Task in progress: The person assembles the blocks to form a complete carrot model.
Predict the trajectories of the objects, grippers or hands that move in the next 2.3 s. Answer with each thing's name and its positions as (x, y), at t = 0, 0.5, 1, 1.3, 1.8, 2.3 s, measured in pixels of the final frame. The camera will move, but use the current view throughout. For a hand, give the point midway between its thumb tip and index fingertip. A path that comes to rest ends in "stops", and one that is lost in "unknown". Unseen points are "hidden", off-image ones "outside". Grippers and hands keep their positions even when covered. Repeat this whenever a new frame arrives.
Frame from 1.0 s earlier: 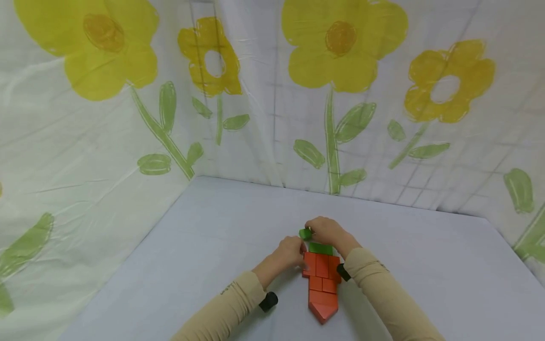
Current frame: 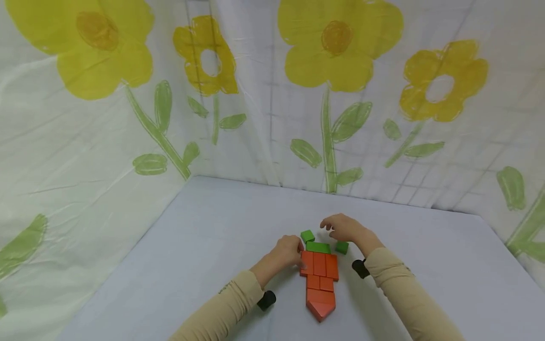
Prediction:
small green cube block: (341, 247) (341, 248) (340, 245) (338, 242) (330, 239) (329, 239)
right hand: (323, 234) (342, 247) (340, 246) (340, 246) (332, 245) (330, 244)

